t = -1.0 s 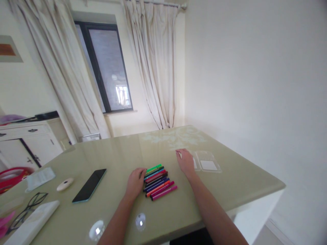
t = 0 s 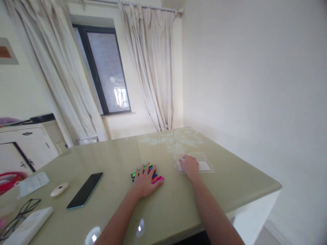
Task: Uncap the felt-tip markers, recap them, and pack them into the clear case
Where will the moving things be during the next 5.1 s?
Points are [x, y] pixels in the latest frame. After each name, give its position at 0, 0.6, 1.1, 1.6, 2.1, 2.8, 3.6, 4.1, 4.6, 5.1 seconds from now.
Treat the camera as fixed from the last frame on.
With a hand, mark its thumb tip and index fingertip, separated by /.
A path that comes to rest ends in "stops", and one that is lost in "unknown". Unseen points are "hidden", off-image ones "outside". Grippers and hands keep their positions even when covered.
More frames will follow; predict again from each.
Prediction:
clear plastic marker case: [194, 164] [173, 171] [171, 178] [171, 179] [171, 179] [171, 179] [176, 179] stops
bunch of colored felt-tip markers: [144, 174] [129, 175] stops
pink felt-tip marker: [156, 183] [143, 179] [146, 179] [151, 172] [158, 167] [162, 168] [157, 180] stops
magenta felt-tip marker: [154, 182] [140, 178] [138, 181] [135, 184] stops
orange felt-tip marker: [152, 181] hidden hidden [133, 184] stops
left hand: [162, 180]/[155, 166] [148, 174]/[139, 165] [148, 174]/[146, 177] [154, 170]/[154, 171] [156, 174]/[156, 172] [153, 177]/[157, 173] [157, 181]/[160, 182] [164, 193]/[162, 183] [165, 198]/[162, 186] [165, 198]/[163, 184]
right hand: [181, 160]/[183, 159] [167, 168]/[166, 166] [165, 167]/[166, 170] [155, 166]/[154, 169] [164, 156]/[164, 158] [162, 159]/[162, 161] [159, 174]/[157, 173] [160, 168]/[157, 167] [161, 171]/[157, 170] [162, 169]/[157, 166]

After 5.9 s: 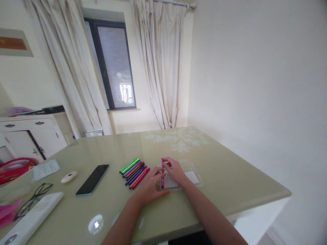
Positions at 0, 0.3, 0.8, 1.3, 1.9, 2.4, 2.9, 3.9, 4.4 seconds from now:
pink felt-tip marker: [163, 174] [163, 174] [162, 177] [162, 178] [160, 183] stops
magenta felt-tip marker: [141, 178] [141, 178] [141, 178] [141, 178] [143, 177] [156, 171] [158, 165] [162, 180] [163, 181]
left hand: [168, 193]/[168, 176] [167, 192]/[168, 174] [168, 192]/[167, 180] [167, 191]/[165, 182] [147, 171]/[144, 175] [155, 171]/[154, 171] [154, 169]/[154, 169] [156, 176]/[162, 175] [155, 180]/[165, 180]
right hand: [163, 164]/[160, 160] [163, 165]/[160, 160] [163, 169]/[160, 165] [163, 169]/[160, 169] [162, 169]/[160, 167] [158, 169]/[157, 168] [164, 161]/[164, 156] [161, 171]/[159, 166] [161, 173]/[160, 173]

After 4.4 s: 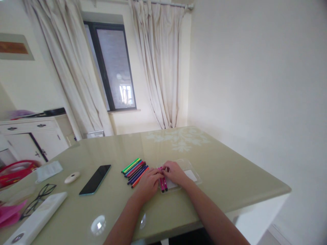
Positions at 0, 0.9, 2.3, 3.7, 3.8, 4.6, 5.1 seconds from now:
orange felt-tip marker: [139, 178] [146, 173] [162, 167] [167, 179] stops
dark blue felt-tip marker: [139, 175] [139, 175] [139, 175] [139, 175] [139, 175] [157, 167] [160, 163]
left hand: [157, 179]/[166, 179] [149, 171]/[148, 171] [160, 173]/[163, 168] [170, 188]/[170, 181] [162, 176]/[163, 174] [156, 169]/[157, 169] [157, 169]/[157, 167]
right hand: [163, 172]/[161, 172] [164, 168]/[162, 169] [167, 157]/[167, 155] [166, 170]/[165, 172] [166, 169]/[165, 171] [161, 165]/[160, 165] [166, 159]/[166, 155]

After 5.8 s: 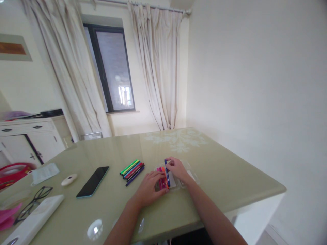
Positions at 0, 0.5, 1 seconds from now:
left hand: [168, 191]/[167, 178] [169, 190]/[171, 179] [171, 191]/[172, 182]
right hand: [167, 166]/[164, 161] [167, 169]/[166, 170] [167, 170]/[168, 176]

